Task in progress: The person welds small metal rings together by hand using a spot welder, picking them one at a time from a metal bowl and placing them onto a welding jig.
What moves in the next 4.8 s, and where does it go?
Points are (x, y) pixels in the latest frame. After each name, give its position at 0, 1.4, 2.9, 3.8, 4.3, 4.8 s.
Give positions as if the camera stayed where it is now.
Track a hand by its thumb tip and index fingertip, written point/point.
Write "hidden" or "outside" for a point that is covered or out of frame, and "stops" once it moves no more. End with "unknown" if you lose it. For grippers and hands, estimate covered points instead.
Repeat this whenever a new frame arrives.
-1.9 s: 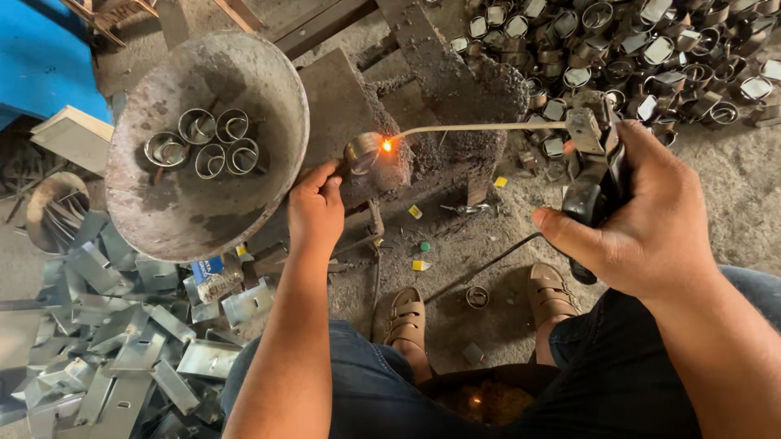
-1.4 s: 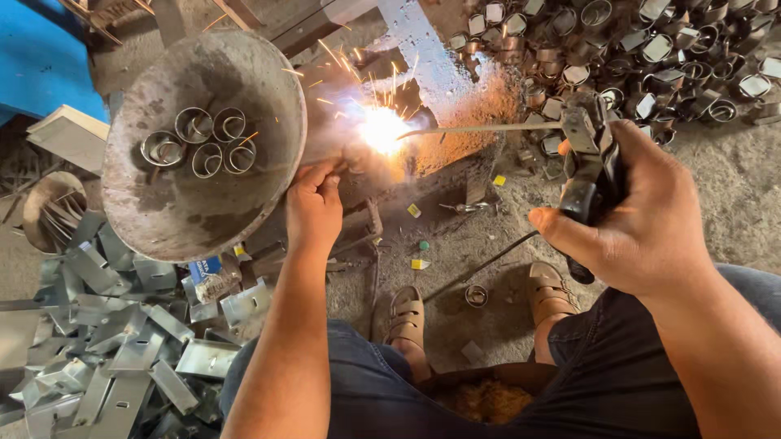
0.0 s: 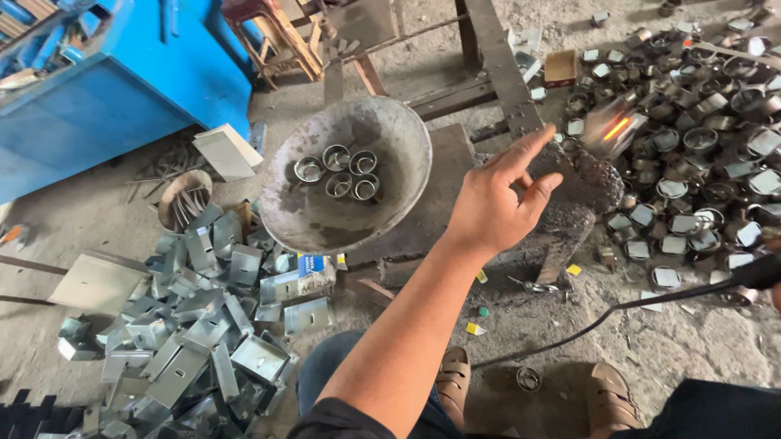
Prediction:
black electrode holder with welding rod: (761, 272) outside (711, 251) (703, 251) (701, 249) (695, 253)
small metal ring with stem: (309, 169) (302, 173) (476, 184) (477, 180) stops
left hand: (549, 179)/(547, 156) (291, 182)/(283, 184) (446, 198)/(449, 185) stops
right hand: (769, 229)/(773, 221) outside (644, 267)/(688, 231) (645, 267)/(691, 232) (638, 266)/(682, 227) (636, 268)/(680, 230)

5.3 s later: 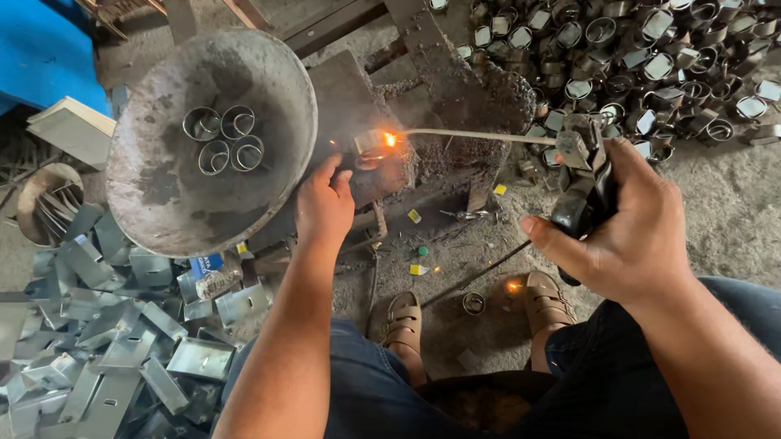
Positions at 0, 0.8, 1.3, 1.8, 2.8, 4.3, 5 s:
black electrode holder with welding rod: (586, 189) (575, 191) (637, 152) (653, 147) (631, 150) (592, 188) (562, 199)
small metal ring with stem: (372, 148) (368, 149) (372, 149) (374, 199) hidden hidden hidden
small metal ring with stem: (201, 124) (201, 124) (201, 124) (201, 124) (208, 156) (370, 158) (370, 161)
left hand: (346, 171)/(339, 156) (342, 171)/(337, 152) (347, 172)/(343, 161) (368, 194)/(359, 195) (208, 159)/(189, 180) (346, 182)/(346, 171) (345, 182)/(345, 164)
right hand: (532, 217)/(582, 195) (523, 223)/(562, 177) (577, 167)/(614, 139) (695, 95)/(680, 102) (575, 111)/(591, 104) (534, 207)/(572, 163) (512, 223)/(553, 162)

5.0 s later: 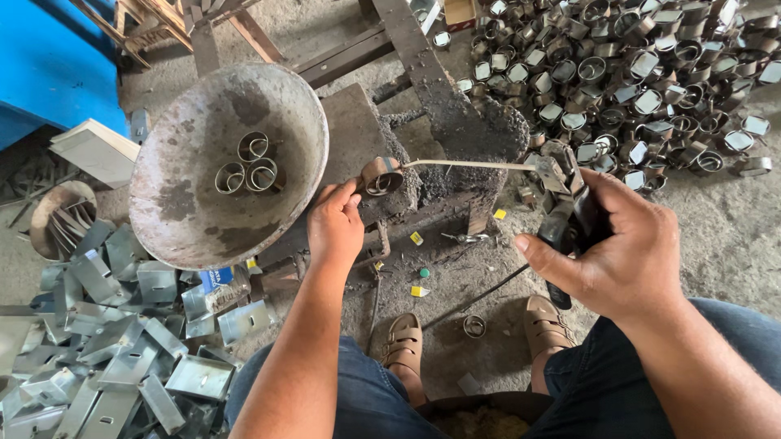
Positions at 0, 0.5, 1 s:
right hand: (521, 239)/(560, 182) (529, 236)/(558, 189) (526, 233)/(556, 201)

